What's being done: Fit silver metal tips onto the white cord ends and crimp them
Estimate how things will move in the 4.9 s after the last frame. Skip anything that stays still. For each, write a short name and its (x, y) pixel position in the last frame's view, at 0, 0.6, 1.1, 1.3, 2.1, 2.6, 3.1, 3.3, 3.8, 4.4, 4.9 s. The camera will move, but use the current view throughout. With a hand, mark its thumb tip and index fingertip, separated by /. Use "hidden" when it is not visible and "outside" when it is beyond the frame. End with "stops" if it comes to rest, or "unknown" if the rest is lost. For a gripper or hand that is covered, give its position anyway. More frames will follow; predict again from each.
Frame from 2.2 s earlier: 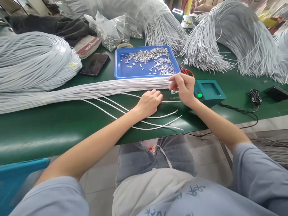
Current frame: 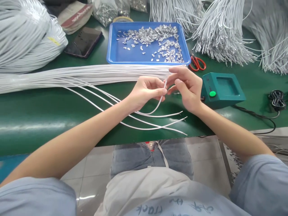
left hand: (174, 92)/(165, 92) (174, 93)/(164, 92) (175, 95)/(165, 93) (175, 97)/(165, 94) (176, 95)/(168, 93) (177, 96)/(168, 93) (177, 88)/(170, 93) (177, 90)/(171, 95) (178, 94)/(171, 96) (176, 88)/(169, 92) (173, 83)/(167, 90)
right hand: (174, 80)/(168, 73) (176, 79)/(169, 80) (170, 81)/(174, 76) (168, 82)/(175, 75) (169, 82)/(175, 78) (167, 82)/(173, 76) (171, 81)/(171, 70) (169, 84)/(171, 69) (167, 84)/(171, 72) (174, 80)/(176, 74) (174, 82)/(173, 80)

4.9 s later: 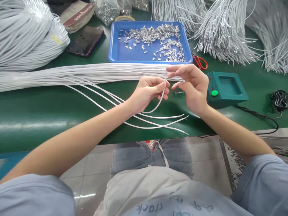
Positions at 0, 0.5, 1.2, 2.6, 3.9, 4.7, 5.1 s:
left hand: (175, 81)/(168, 89) (174, 82)/(168, 89) (178, 91)/(169, 93) (176, 87)/(168, 92) (179, 88)/(172, 94) (177, 85)/(171, 93) (179, 89)/(172, 94)
right hand: (175, 80)/(175, 78) (179, 78)/(177, 76) (177, 77)/(172, 73) (178, 76)/(168, 79) (176, 80)/(176, 72) (175, 74)/(173, 73) (169, 81)/(170, 74)

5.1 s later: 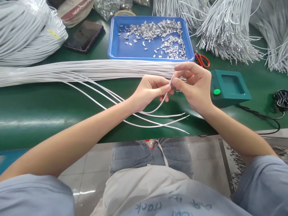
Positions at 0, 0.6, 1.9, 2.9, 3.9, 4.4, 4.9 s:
white cord: (160, 106) (159, 106) (154, 107) (153, 110) (153, 112) (152, 112) (153, 123)
left hand: (180, 87)/(173, 92) (181, 87)/(171, 90) (177, 86)/(167, 95) (165, 91)/(168, 83) (169, 93)/(168, 85) (168, 93)/(169, 85) (175, 116)/(176, 117)
right hand: (170, 79)/(171, 72) (171, 79)/(170, 72) (173, 78)/(168, 84) (192, 85)/(188, 82) (180, 90)/(180, 88) (190, 74)/(187, 77) (171, 71)/(162, 76)

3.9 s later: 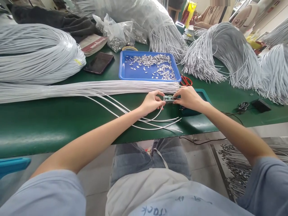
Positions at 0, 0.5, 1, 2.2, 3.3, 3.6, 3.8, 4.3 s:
white cord: (155, 117) (155, 117) (156, 125) (161, 120) (161, 120) (161, 120) (161, 120) hidden
white cord: hidden hidden hidden (153, 92) (156, 114) stops
left hand: (165, 103)/(165, 97) (165, 103)/(165, 97) (171, 120)/(172, 121) (149, 89)/(146, 91) (180, 101)/(172, 104) (171, 95)/(164, 98) (170, 95)/(163, 99) (168, 95)/(163, 99)
right hand: (174, 101)/(173, 100) (180, 90)/(177, 91) (167, 88)/(161, 92) (163, 90)/(160, 94) (163, 92)/(159, 94) (164, 90)/(160, 87) (163, 91)/(161, 85) (164, 93)/(161, 87)

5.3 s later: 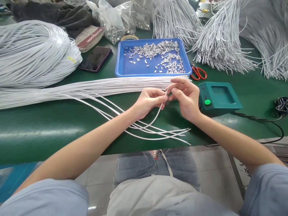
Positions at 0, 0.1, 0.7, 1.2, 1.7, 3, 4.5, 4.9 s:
left hand: (171, 98)/(168, 99) (172, 98)/(168, 99) (172, 101)/(167, 99) (172, 98)/(168, 100) (171, 95)/(167, 98) (173, 100)/(168, 101) (175, 98)/(168, 100) (177, 100)/(168, 101)

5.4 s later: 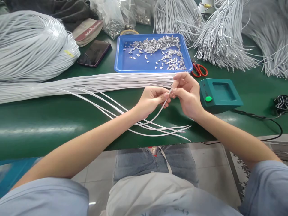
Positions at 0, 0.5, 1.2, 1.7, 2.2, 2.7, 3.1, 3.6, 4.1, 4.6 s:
white cord: (158, 114) (156, 114) (157, 113) (157, 113) (157, 113) (145, 114) (154, 112) (150, 115) (146, 117) (150, 115)
left hand: (178, 94)/(173, 98) (176, 93)/(170, 97) (176, 92)/(171, 96) (176, 93)/(170, 96) (176, 92)/(169, 97) (165, 88)/(165, 94) (172, 87)/(170, 93) (174, 95)/(168, 99) (165, 89)/(166, 94) (166, 89)/(167, 81)
right hand: (170, 88)/(173, 81) (168, 88)/(173, 79) (178, 81)/(174, 75) (171, 82)/(172, 75) (169, 85)/(169, 75) (168, 92)/(169, 82) (172, 86)/(171, 74) (170, 87)/(164, 91) (167, 88)/(170, 94) (185, 85)/(183, 84)

